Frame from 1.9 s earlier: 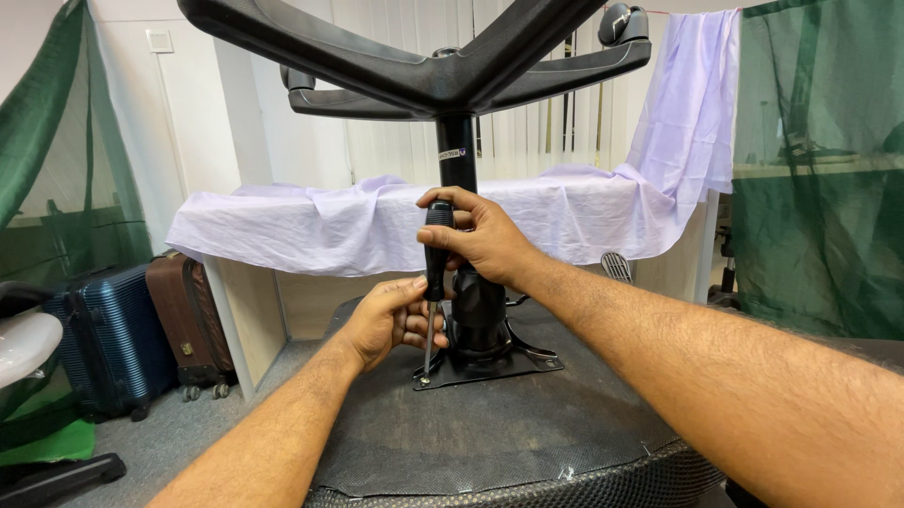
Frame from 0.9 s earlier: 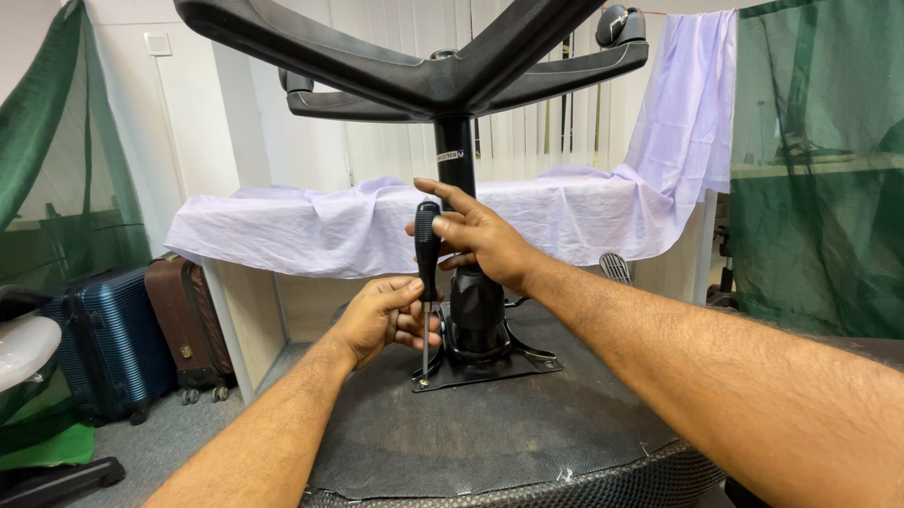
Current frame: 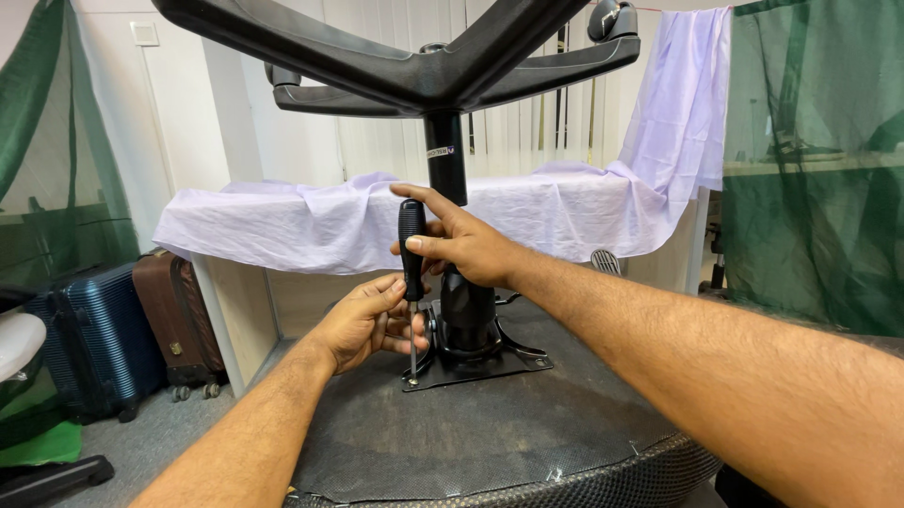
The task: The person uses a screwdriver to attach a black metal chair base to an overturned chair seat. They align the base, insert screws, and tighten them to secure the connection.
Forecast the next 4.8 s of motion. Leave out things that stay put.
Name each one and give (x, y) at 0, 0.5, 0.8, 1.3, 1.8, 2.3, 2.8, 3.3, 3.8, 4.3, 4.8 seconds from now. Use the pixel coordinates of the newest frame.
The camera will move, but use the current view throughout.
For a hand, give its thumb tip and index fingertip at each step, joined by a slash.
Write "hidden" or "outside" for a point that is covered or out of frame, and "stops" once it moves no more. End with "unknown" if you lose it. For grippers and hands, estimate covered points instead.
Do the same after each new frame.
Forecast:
right hand: (409, 241)/(397, 190) (409, 225)/(393, 197) (404, 231)/(391, 196) (408, 240)/(394, 184) (408, 227)/(407, 196) (409, 240)/(400, 196) (413, 232)/(396, 186) (405, 249)/(398, 202) (408, 241)/(398, 200) (414, 219)/(398, 189) (403, 242)/(399, 203)

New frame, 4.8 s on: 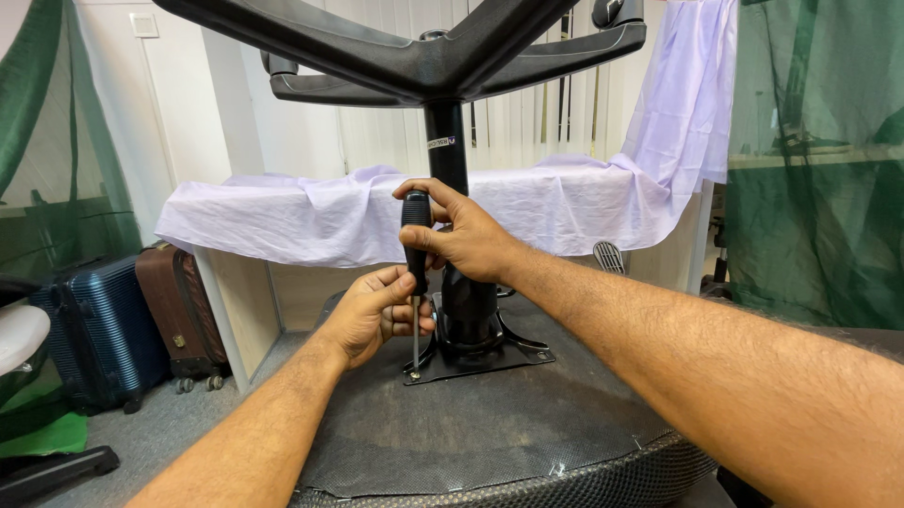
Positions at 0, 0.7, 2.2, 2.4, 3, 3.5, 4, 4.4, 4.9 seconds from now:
right hand: (402, 236)/(398, 196) (402, 236)/(396, 194) (402, 232)/(393, 178) (406, 223)/(394, 175) (410, 223)/(396, 173) (406, 225)/(391, 178) (402, 236)/(395, 181) (406, 222)/(396, 166) (400, 237)/(391, 182)

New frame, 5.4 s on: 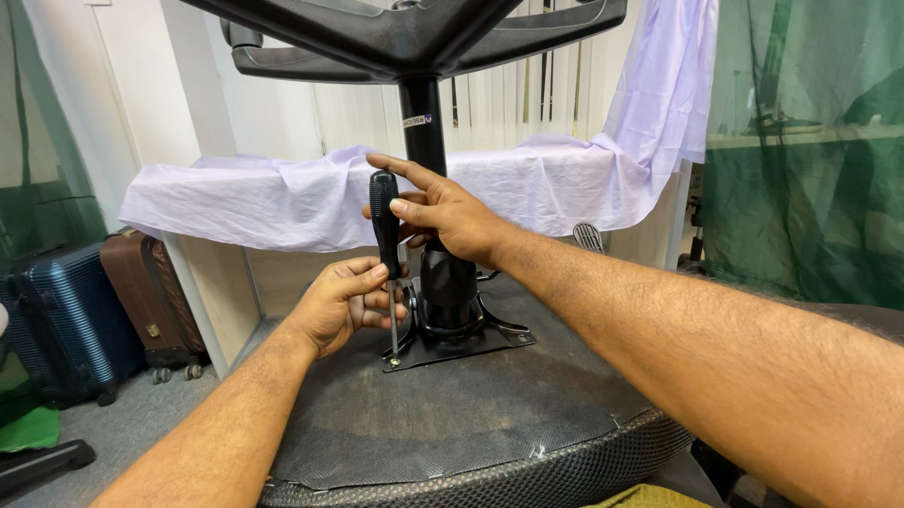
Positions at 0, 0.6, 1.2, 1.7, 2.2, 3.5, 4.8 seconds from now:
left hand: (383, 263)/(403, 272) (392, 272)/(399, 267) (383, 260)/(409, 269) (383, 259)/(404, 272) (382, 257)/(404, 262) (385, 260)/(408, 274) (407, 311)/(393, 307)
right hand: (392, 204)/(372, 157) (381, 217)/(372, 166) (386, 208)/(370, 165) (384, 207)/(372, 167) (385, 211)/(374, 166) (388, 204)/(375, 157) (380, 221)/(372, 164)

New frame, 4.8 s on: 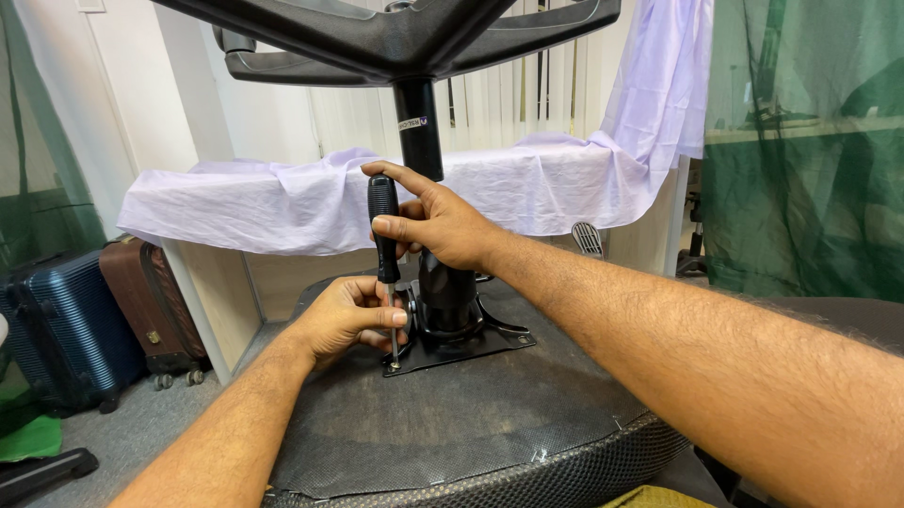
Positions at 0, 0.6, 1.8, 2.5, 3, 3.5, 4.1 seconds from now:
left hand: (405, 313)/(391, 310) (401, 307)/(389, 314) (378, 255)/(401, 268) (379, 262)/(398, 272) (384, 267)/(397, 272) (386, 266)/(394, 266) (378, 262)/(397, 266)
right hand: (375, 224)/(366, 166) (388, 213)/(372, 160) (381, 215)/(370, 167) (387, 211)/(372, 166) (385, 206)/(369, 165) (380, 222)/(371, 165) (387, 216)/(371, 162)

